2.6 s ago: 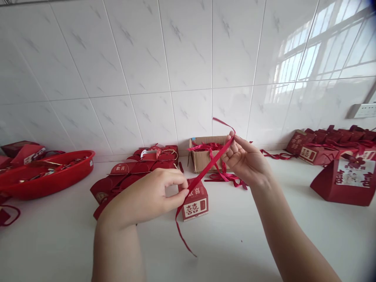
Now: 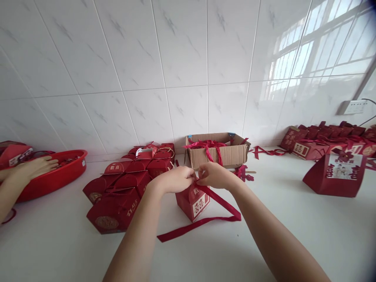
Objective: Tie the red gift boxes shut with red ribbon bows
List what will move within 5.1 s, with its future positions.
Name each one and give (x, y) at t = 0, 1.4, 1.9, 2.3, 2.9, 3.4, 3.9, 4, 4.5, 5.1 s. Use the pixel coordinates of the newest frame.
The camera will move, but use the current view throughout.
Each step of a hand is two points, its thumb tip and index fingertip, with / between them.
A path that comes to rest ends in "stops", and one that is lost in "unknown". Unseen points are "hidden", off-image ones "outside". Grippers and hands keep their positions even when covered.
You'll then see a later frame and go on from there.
small red gift box with cream label: (193, 201) (192, 196) (192, 200) (193, 199) (195, 202) (194, 202) (191, 201) (190, 202) (190, 206) (206, 216)
red satin ribbon: (230, 211) (214, 190) (213, 203) (213, 202) (214, 202) (212, 197) (197, 184) (192, 184) (188, 186) (189, 193)
left hand: (194, 182)/(194, 187) (180, 176)/(184, 172) (179, 177)/(183, 169) (180, 177)/(183, 170) (185, 178)/(188, 177) (180, 165)/(179, 170) (140, 136)/(141, 136) (134, 136)/(134, 137) (123, 137)/(120, 139) (157, 145)/(157, 137)
right hand: (200, 184)/(201, 180) (204, 155)/(211, 165) (193, 184)/(202, 185) (194, 184)/(202, 186) (189, 181)/(198, 185) (195, 173)/(197, 180) (206, 199)/(209, 194) (207, 191)/(209, 193) (222, 163)/(231, 174) (218, 147)/(214, 158)

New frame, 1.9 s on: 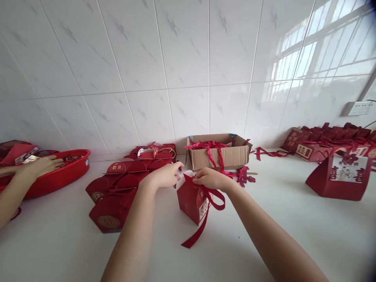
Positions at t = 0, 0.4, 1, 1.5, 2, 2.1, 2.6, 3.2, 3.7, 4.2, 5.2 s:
small red gift box with cream label: (193, 201) (194, 200) (196, 203) (195, 202) (192, 202) (191, 202) (191, 207) (207, 217) (197, 217) (194, 226) (190, 230)
red satin ribbon: (214, 204) (214, 203) (215, 203) (213, 198) (198, 185) (193, 184) (189, 186) (190, 194) (195, 195) (193, 202) (185, 173)
left hand: (181, 177)/(184, 169) (181, 177)/(184, 171) (186, 179)/(189, 178) (181, 165)/(180, 170) (143, 136)/(143, 137) (137, 136)/(136, 138) (125, 137)/(123, 139) (159, 145)/(159, 137) (163, 140)/(157, 138) (171, 141)/(162, 142) (195, 154)/(170, 126)
right hand: (194, 184)/(203, 186) (195, 184)/(203, 187) (190, 182)/(199, 186) (196, 173)/(198, 180) (207, 199)/(210, 195) (208, 192)/(210, 193) (223, 164)/(233, 175) (220, 148)/(215, 158) (220, 146)/(221, 128) (218, 146)/(219, 147) (198, 162)/(192, 164)

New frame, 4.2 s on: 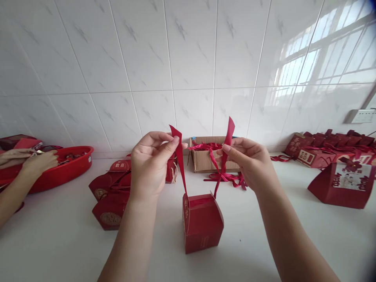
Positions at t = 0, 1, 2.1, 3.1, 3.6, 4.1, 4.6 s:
small red gift box with cream label: (202, 224) (199, 228) (200, 228) (200, 228) (209, 220) (216, 216) (220, 241)
red satin ribbon: (200, 201) (193, 172) (191, 170) (196, 210) (205, 202) (212, 199) (218, 205)
left hand: (179, 140)/(171, 141) (202, 154)/(179, 126) (195, 152)/(200, 147) (157, 219)/(160, 215) (185, 208)/(185, 223) (194, 194)/(202, 195) (210, 214)/(220, 213)
right hand: (225, 147)/(226, 148) (205, 162)/(199, 164) (212, 163)/(202, 168) (244, 187)/(242, 179) (227, 197)/(231, 199) (228, 191)/(229, 202) (220, 214)/(224, 217)

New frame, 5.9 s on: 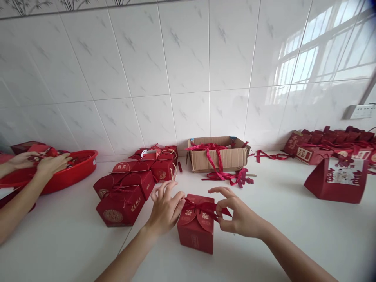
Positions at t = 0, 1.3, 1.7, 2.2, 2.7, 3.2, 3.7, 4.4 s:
small red gift box with cream label: (197, 224) (189, 224) (208, 215) (306, 180) stops
red satin ribbon: (199, 206) (189, 206) (208, 197) (316, 169) stops
red gift box with cord handles: (120, 206) (120, 206) (120, 206) (120, 206) (126, 207) (134, 203) (156, 209) (197, 239)
left hand: (181, 200)/(183, 200) (175, 197)/(175, 204) (175, 194)/(177, 201) (181, 198)/(179, 200) (131, 190)/(115, 193) (131, 187)/(126, 191) (135, 182)/(138, 181) (181, 239)/(192, 211)
right hand: (218, 227)/(222, 224) (194, 214)/(195, 193) (215, 224)/(213, 190) (292, 240)/(291, 225) (293, 241)/(294, 226) (294, 242)/(294, 226) (296, 244)/(295, 228) (292, 237)/(290, 227)

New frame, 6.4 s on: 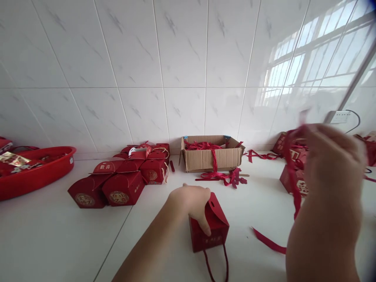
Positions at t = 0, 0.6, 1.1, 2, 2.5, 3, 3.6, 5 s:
red gift box with cord handles: (210, 226) (204, 220) (204, 221) (205, 218) (204, 214) (203, 206) (203, 209) (201, 210)
red satin ribbon: (295, 196) (239, 211) (234, 212) (228, 211) (240, 217) (228, 223) (227, 223) (213, 189)
left hand: (211, 242)/(208, 206) (207, 212)/(206, 198) (209, 205)/(203, 198) (206, 173)/(204, 181) (201, 209)/(195, 199) (189, 183)/(191, 185) (191, 183)/(193, 182) (190, 196)/(189, 190)
right hand: (303, 128)/(284, 130) (225, 190)/(235, 192) (219, 198)/(230, 202) (211, 183)/(208, 187) (231, 145)/(224, 149) (202, 167)/(212, 176) (195, 184)/(200, 190) (218, 194)/(212, 189)

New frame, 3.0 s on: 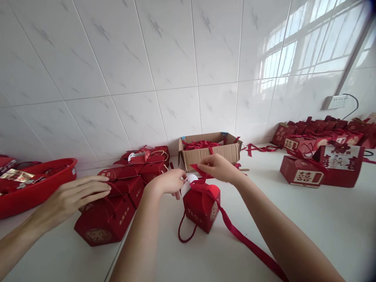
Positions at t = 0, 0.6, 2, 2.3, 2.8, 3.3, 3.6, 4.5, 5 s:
red satin ribbon: (226, 219) (226, 219) (211, 187) (201, 187) (204, 185) (201, 186) (201, 185) (199, 186) (198, 187)
left hand: (187, 184)/(189, 185) (188, 183)/(191, 182) (189, 196)/(188, 191) (182, 189)/(170, 195) (178, 161)/(175, 168) (170, 148)/(172, 156) (160, 138)/(174, 149) (178, 147)/(174, 139) (169, 137)/(168, 141)
right hand: (198, 167)/(208, 174) (193, 183)/(199, 189) (217, 192)/(211, 188) (216, 187)/(223, 189) (214, 169)/(225, 174) (214, 146)/(211, 153) (216, 137)/(202, 144) (213, 144)/(202, 139) (211, 145)/(203, 139)

